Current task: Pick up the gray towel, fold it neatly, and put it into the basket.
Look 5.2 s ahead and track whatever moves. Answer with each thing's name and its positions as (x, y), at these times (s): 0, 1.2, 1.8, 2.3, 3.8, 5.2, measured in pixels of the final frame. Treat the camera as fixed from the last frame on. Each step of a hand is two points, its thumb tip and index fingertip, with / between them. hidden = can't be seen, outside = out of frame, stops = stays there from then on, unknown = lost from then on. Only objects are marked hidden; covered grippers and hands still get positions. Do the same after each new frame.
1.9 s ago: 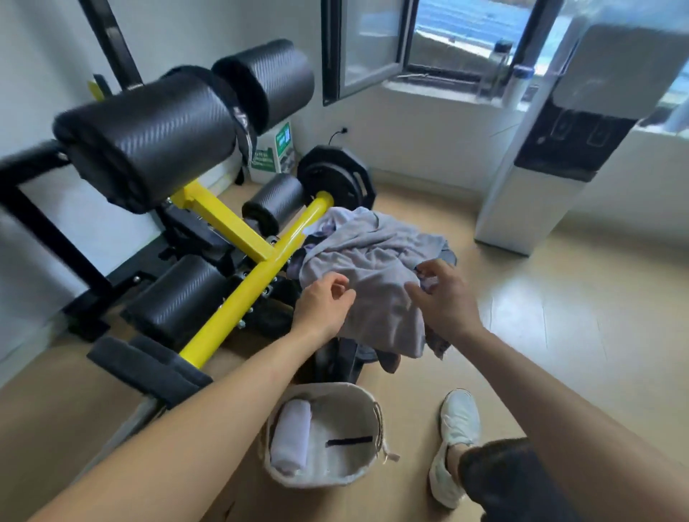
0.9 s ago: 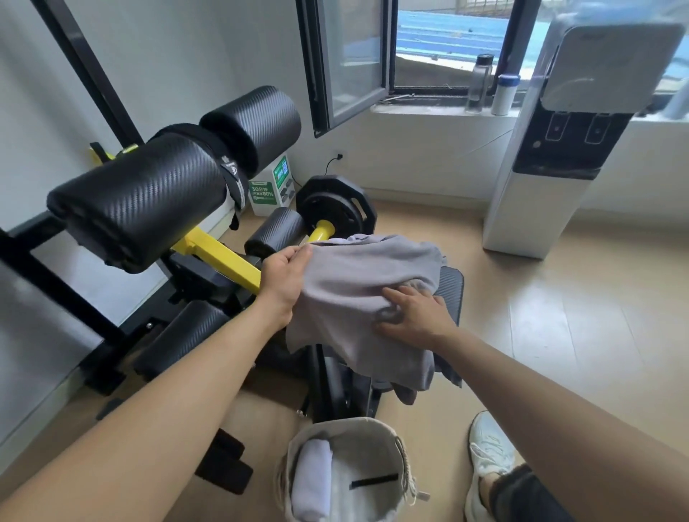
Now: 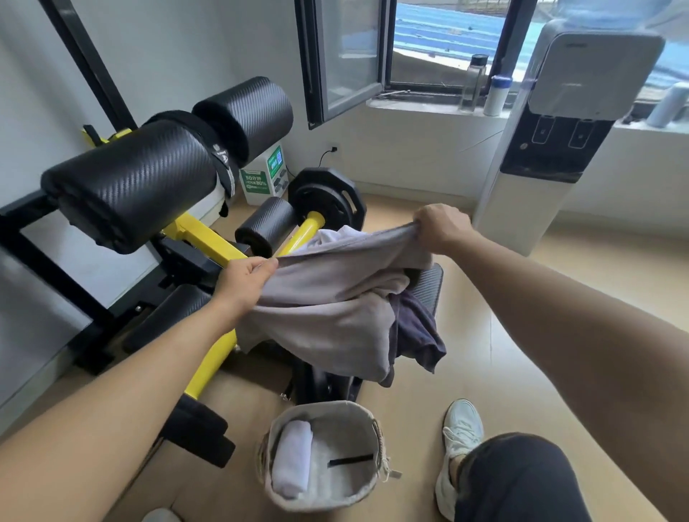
gray towel: (334, 301) outside (305, 503) (293, 495) (299, 464) outside
left hand: (276, 259)/(265, 287) (260, 521)/outside (234, 513)/outside (239, 505)/(225, 512) (198, 509)/(200, 507) outside/(262, 517)
right hand: (428, 234)/(421, 234) (289, 499)/(295, 489) (333, 516)/(337, 499) (338, 487)/(343, 485) (362, 435)/(353, 442) outside/(266, 511)

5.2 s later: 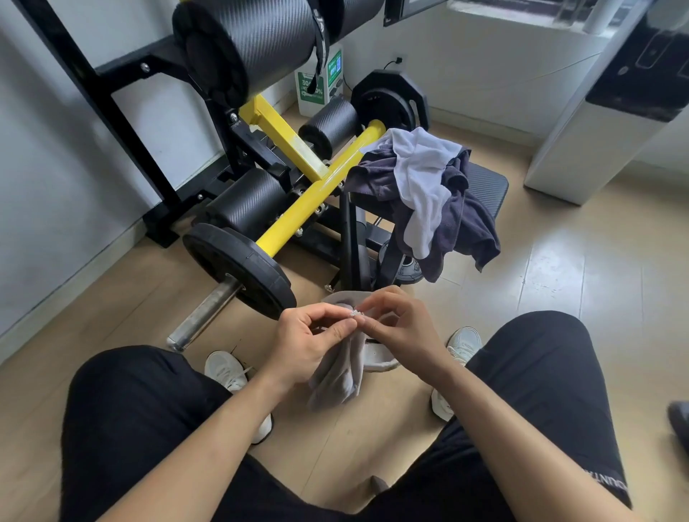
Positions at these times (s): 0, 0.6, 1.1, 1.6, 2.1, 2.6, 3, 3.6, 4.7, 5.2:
gray towel: (339, 366) (323, 345) (302, 352) (310, 343) (308, 318) (328, 322) (331, 314) (345, 327) (334, 337) (334, 346)
left hand: (352, 323)/(355, 313) (299, 301)/(308, 304) (288, 303)/(298, 307) (275, 297)/(285, 299) (234, 274)/(241, 273) (235, 283)/(241, 280) (242, 286)/(247, 283) (263, 294)/(267, 295) (336, 324)/(326, 318) (311, 315)/(306, 309)
right hand: (351, 317)/(356, 312) (345, 345)/(342, 342) (317, 337)/(317, 332) (336, 332)/(335, 328) (391, 324)/(395, 324) (413, 303)/(411, 280) (416, 307)/(414, 301) (417, 289)/(414, 298) (361, 329)/(338, 311) (376, 320)/(377, 313)

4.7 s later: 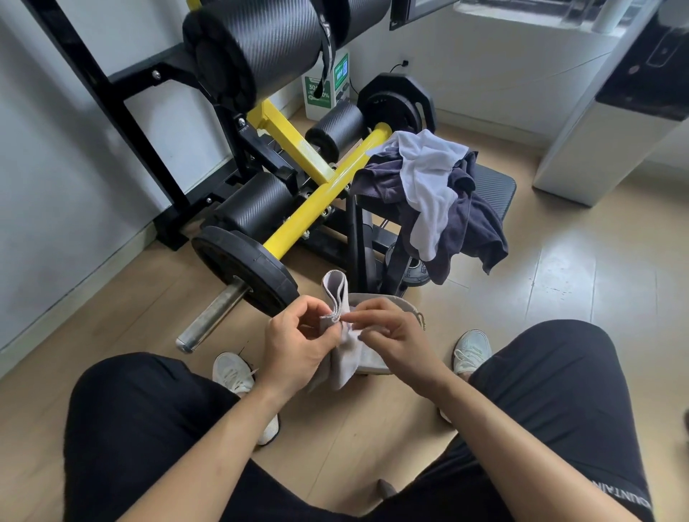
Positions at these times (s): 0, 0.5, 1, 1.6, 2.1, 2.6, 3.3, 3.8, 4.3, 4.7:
gray towel: (340, 339) (340, 348) (348, 329) (373, 350) (340, 333) (308, 314) (338, 317) (352, 329) (348, 324) (346, 318)
left hand: (342, 326)/(332, 319) (317, 317)/(313, 311) (300, 313)/(300, 304) (363, 323)/(362, 320) (323, 299)/(325, 301) (237, 270)/(248, 278) (282, 289)/(282, 292) (346, 320)/(344, 312) (336, 307)/(336, 296) (314, 290)/(318, 275)
right hand: (367, 331)/(343, 313) (382, 322)/(383, 315) (377, 310)/(382, 302) (367, 317)/(370, 308) (365, 344)/(366, 338) (389, 338)/(397, 335) (403, 293)/(401, 293) (363, 311)/(357, 302) (367, 316)/(355, 290) (363, 312)/(385, 263)

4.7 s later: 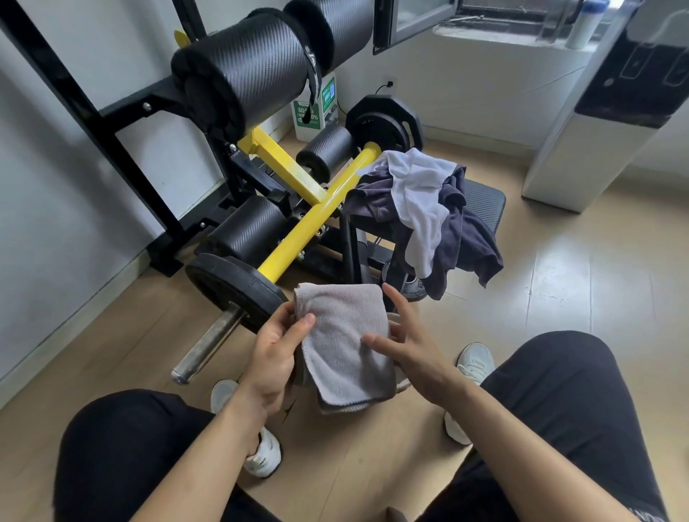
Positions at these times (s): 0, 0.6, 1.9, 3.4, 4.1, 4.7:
gray towel: (344, 344) (353, 341) (348, 347) (362, 343) (363, 345) (373, 342)
left hand: (311, 317)/(314, 301) (343, 366)/(336, 311) (343, 356)/(335, 315) (346, 364)/(327, 332) (338, 357)/(328, 333) (340, 349)/(332, 331)
right hand: (361, 338)/(381, 285) (382, 322)/(383, 282) (363, 363)/(357, 313) (367, 365)/(368, 327) (357, 366)/(360, 334) (395, 344)/(387, 336)

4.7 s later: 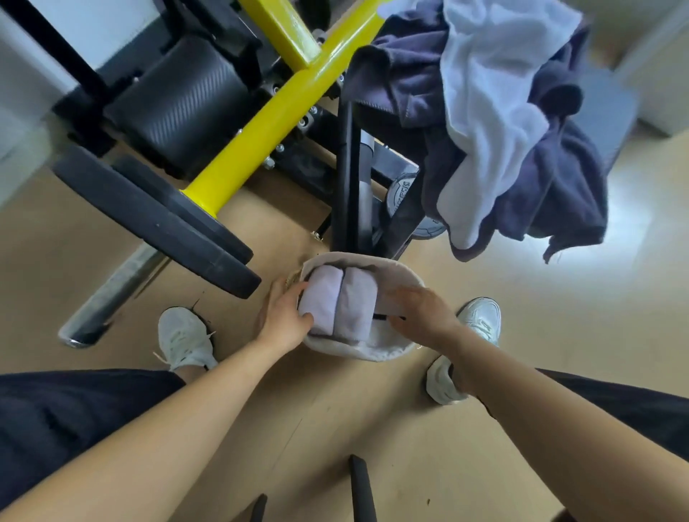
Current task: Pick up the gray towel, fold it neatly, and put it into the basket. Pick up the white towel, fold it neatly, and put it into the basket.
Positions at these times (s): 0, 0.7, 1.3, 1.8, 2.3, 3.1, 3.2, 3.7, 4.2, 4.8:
white towel: (495, 92) (471, 96) (377, 63) (359, 103) (352, 63) (304, 342) (308, 384) (288, 375) (313, 347) (331, 349)
left hand: (314, 311)/(306, 282) (514, 178)/(473, 170) (280, 28)/(295, 34) (255, 43)/(288, 52) (254, 88)/(192, 11) (196, 450)/(199, 363) (264, 521)/(264, 410) (215, 459)/(196, 454) (172, 449)/(183, 386) (147, 390)/(156, 403)
right hand: (390, 312)/(382, 296) (529, 168)/(552, 115) (508, 183)/(524, 145) (507, 47)/(480, 50) outside (322, 361)/(311, 354) (307, 433)/(300, 426) (347, 468)/(358, 472) (445, 377)/(442, 392) (510, 350)/(507, 353)

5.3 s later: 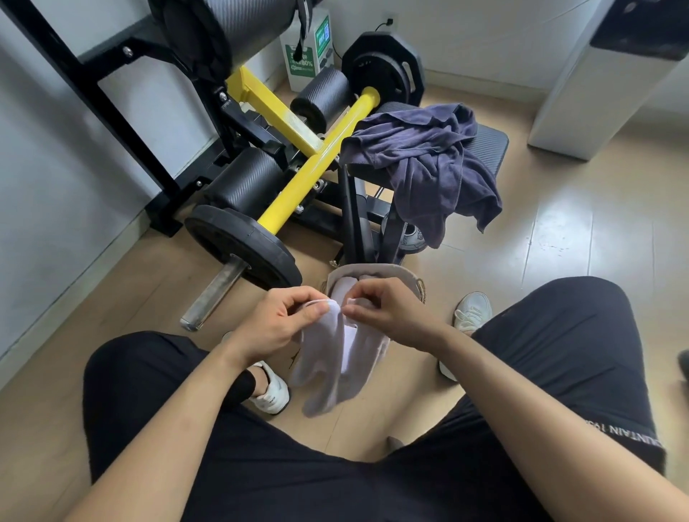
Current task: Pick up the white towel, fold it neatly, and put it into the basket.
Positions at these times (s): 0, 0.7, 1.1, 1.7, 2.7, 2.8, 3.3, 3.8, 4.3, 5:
white towel: (336, 355) (353, 312) (344, 323) (347, 335) (305, 323) (302, 316) (316, 300) (332, 289) (344, 330) (342, 292)
left hand: (327, 306)/(335, 312) (304, 290)/(308, 287) (313, 278)/(319, 286) (339, 293)/(337, 288) (278, 264)/(279, 268) (254, 259)/(257, 259) (244, 266)/(245, 260) (244, 266)/(251, 255) (253, 279)/(260, 271) (282, 273)/(282, 274)
right hand: (343, 308)/(347, 309) (370, 280)/(375, 285) (368, 284)/(376, 283) (347, 294)/(330, 289) (336, 319)/(337, 320) (350, 326)/(351, 328) (400, 286)/(395, 281) (413, 251)/(416, 248) (414, 270)/(417, 269) (395, 254)/(392, 258)

